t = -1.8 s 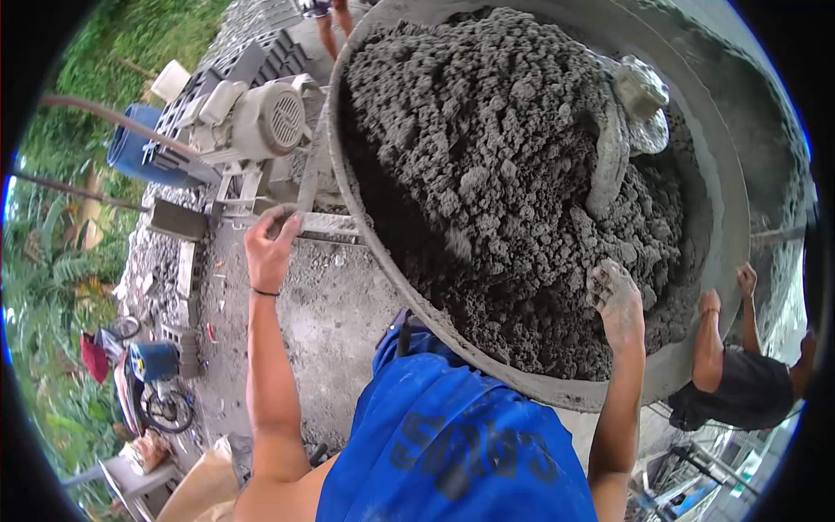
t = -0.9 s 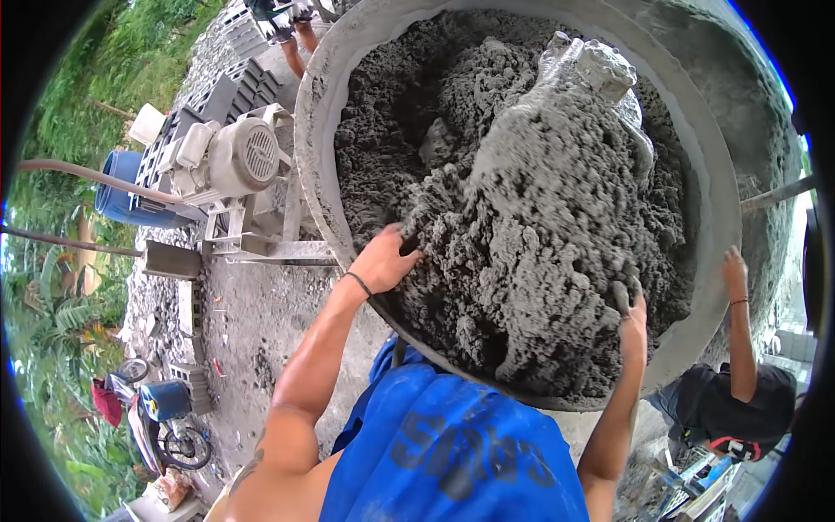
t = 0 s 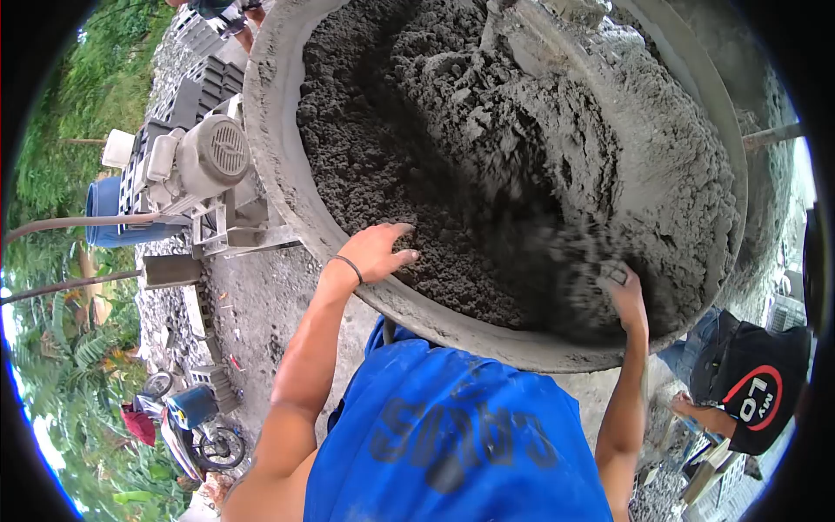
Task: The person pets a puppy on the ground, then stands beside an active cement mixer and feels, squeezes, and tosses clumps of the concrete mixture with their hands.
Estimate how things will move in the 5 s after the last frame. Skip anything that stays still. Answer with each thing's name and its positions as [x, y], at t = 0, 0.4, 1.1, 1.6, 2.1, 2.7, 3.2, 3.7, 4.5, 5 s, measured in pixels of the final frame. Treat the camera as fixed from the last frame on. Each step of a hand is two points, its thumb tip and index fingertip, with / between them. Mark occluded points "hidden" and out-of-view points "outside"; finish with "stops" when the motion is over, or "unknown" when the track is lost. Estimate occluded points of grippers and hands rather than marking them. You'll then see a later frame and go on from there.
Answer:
small grey concrete clump: hidden hidden hidden hidden hidden [499, 212] [453, 213] [440, 205] [104, 319] hidden
left hand: [413, 254]/[405, 227] [418, 252]/[410, 227] [415, 250]/[405, 223] [418, 252]/[405, 223] [418, 249]/[406, 219] [502, 241]/[500, 209] [468, 229]/[459, 205] [416, 173]/[433, 180] [95, 328]/[95, 315] [201, 217]/[207, 214]
right hand: [608, 275]/[615, 259] [609, 266]/[609, 232] [559, 195]/[573, 179] [544, 228]/[545, 207] [519, 244]/[518, 237] [495, 220]/[482, 196] [517, 229]/[511, 208] [468, 237]/[462, 205] [541, 151]/[546, 127] [578, 132]/[579, 124]

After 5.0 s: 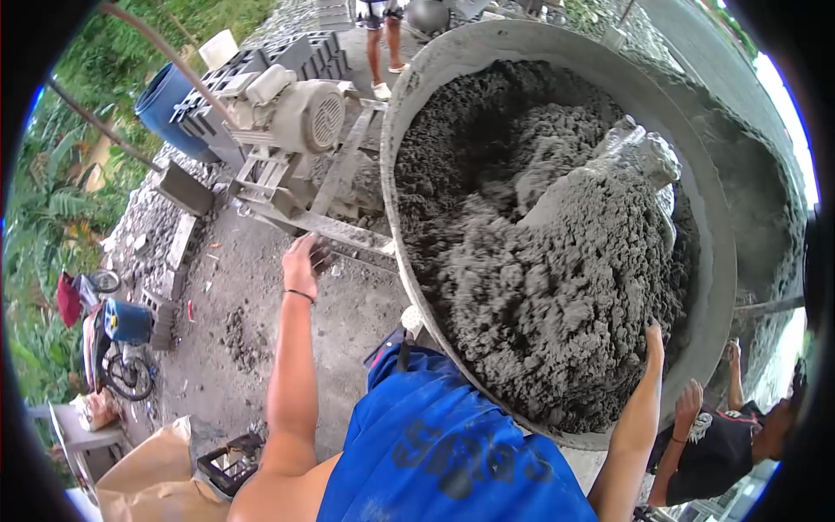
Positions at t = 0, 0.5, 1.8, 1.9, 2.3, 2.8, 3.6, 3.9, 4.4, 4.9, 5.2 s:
rough grey concrete clump: hidden hidden hidden hidden hidden [524, 314] [475, 340] [484, 335] [517, 302] [494, 290] [280, 230]
left hand: [311, 235]/[316, 235] [417, 196]/[407, 190] [412, 197]/[408, 193] [411, 196]/[405, 192] [407, 192]/[398, 189] [429, 212]/[422, 203] [478, 348]/[469, 337] [488, 342]/[477, 329] [516, 286]/[532, 296] [496, 269]/[501, 266] [293, 234]/[278, 216]
right hand: [637, 328]/[639, 320] [656, 350]/[659, 345] [573, 318]/[584, 321] [583, 325]/[599, 327] [574, 332]/[584, 336] [518, 326]/[519, 318] [557, 387]/[570, 371] [556, 381]/[563, 369] [554, 319]/[564, 297] [523, 317]/[528, 287] [499, 325]/[502, 299]

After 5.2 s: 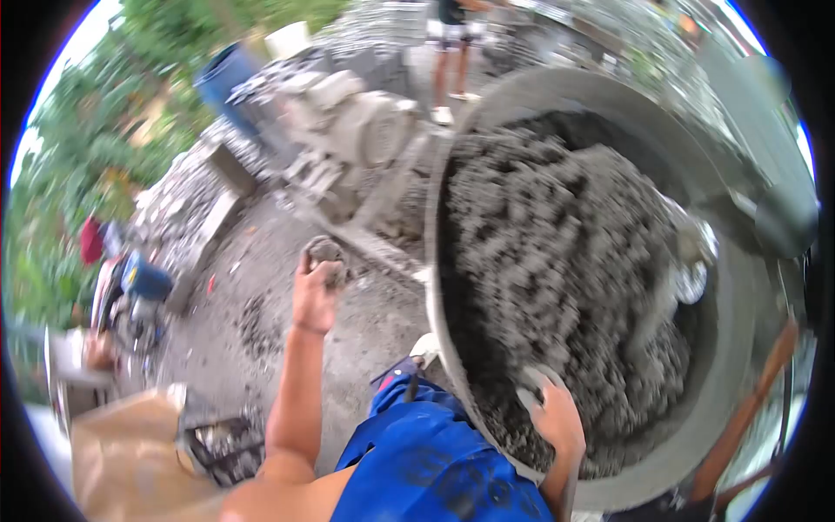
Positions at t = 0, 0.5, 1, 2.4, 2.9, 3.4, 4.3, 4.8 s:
rough grey concrete clump: [326, 258] [350, 414] hidden hidden hidden hidden hidden hidden
left hand: [339, 266]/[327, 242] [358, 410]/[358, 411] [226, 167]/[234, 159] [465, 176]/[454, 160] [463, 174]/[449, 167] [467, 173]/[451, 167] [457, 162]/[444, 157] [475, 159]/[457, 147]
right hand: [524, 396]/[532, 371] [590, 360]/[619, 360] [633, 368]/[653, 369] [537, 356]/[540, 356] [562, 315]/[584, 294] [537, 337]/[548, 336] [562, 334]/[567, 327] [555, 343]/[559, 339]

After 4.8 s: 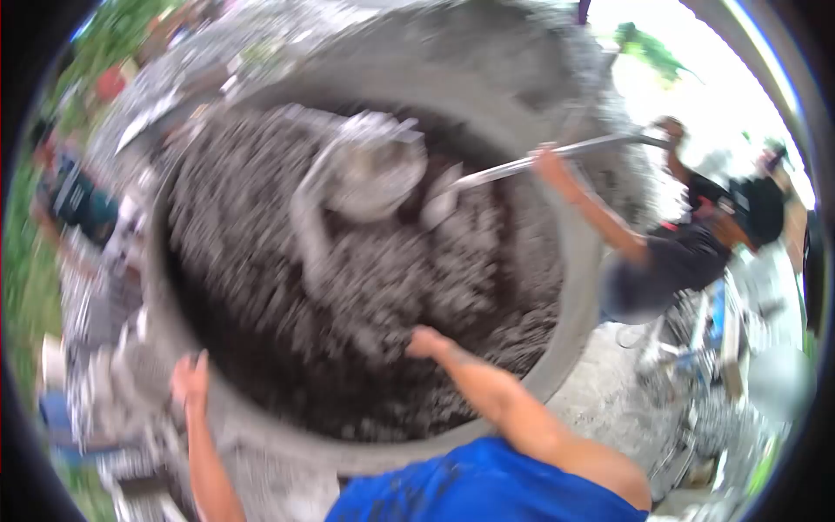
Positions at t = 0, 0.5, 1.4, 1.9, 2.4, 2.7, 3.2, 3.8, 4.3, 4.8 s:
crumbly grey concrete clump: hidden hidden hidden hidden [421, 315] [400, 309] [331, 355] [363, 266] [372, 310] hidden
left hand: [204, 354]/[191, 358] [183, 350]/[168, 347] [152, 345]/[140, 336] [155, 345]/[152, 350] [162, 345]/[156, 352] [160, 350]/[155, 353] [160, 351]/[156, 354] [165, 344]/[157, 347] stops
right hand: [405, 349]/[407, 340] [396, 384]/[405, 362] [313, 335]/[322, 321] [391, 298]/[427, 285] [402, 323]/[411, 305] [385, 311]/[393, 297] [329, 360]/[331, 355] [359, 274]/[368, 251] [364, 319]/[371, 301] [349, 350]/[366, 338]

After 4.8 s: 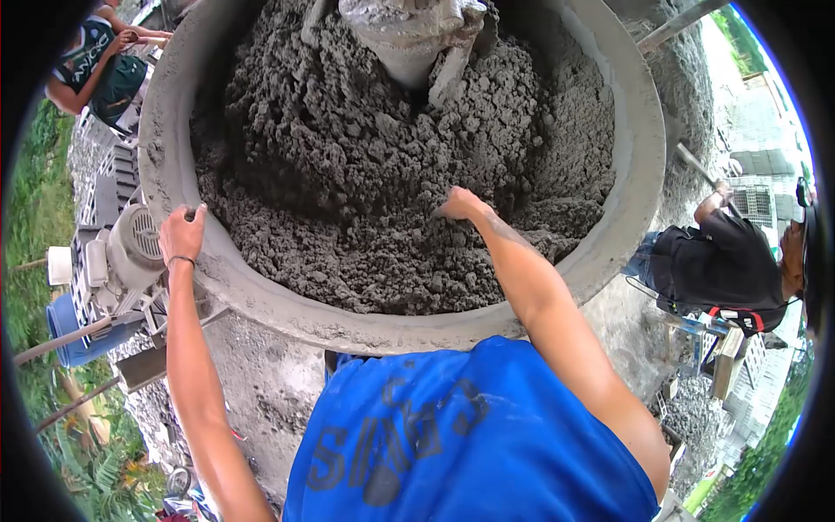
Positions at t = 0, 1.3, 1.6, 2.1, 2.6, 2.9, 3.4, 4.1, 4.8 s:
dark grey concrete lump: hidden hidden hidden hidden hidden hidden hidden [158, 225] [238, 167]
left hand: [203, 205]/[190, 212] [182, 206]/[178, 216] [153, 207]/[154, 214] [119, 224]/[117, 222] [141, 217]/[129, 201] [141, 216]/[141, 209] [152, 210]/[155, 210] [167, 218]/[163, 216] [238, 175]/[240, 163]
right hand: [436, 213]/[453, 202] [413, 158]/[415, 140] [395, 162]/[403, 136] [408, 150]/[435, 144] [452, 135]/[465, 133] [479, 130]/[483, 130] [513, 118]/[517, 120] [410, 213]/[417, 210] [391, 218]/[411, 195]

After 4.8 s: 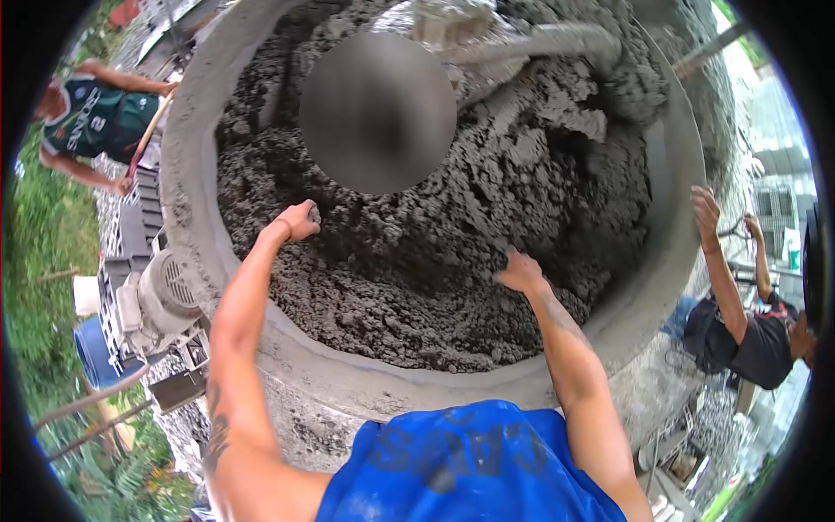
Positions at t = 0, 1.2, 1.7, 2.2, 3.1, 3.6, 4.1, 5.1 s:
dark grey concrete lump: [313, 215] [348, 424] [242, 503] hidden hidden hidden hidden hidden
round grey concrete ball: hidden hidden hidden hidden [264, 260] [352, 322] [306, 285] [431, 261]
left hand: [316, 227]/[313, 210] [336, 418]/[345, 416] [232, 503]/[238, 498] [222, 386]/[217, 378] [276, 273]/[240, 240] [367, 334]/[335, 305] [334, 305]/[291, 254] [429, 269]/[399, 226]
right hand: [498, 278]/[512, 250] [576, 279]/[576, 273] [545, 241]/[540, 241] [514, 265]/[521, 257] [464, 269]/[465, 239] [416, 296]/[416, 257] [423, 263]/[453, 207] [428, 230]/[408, 226]

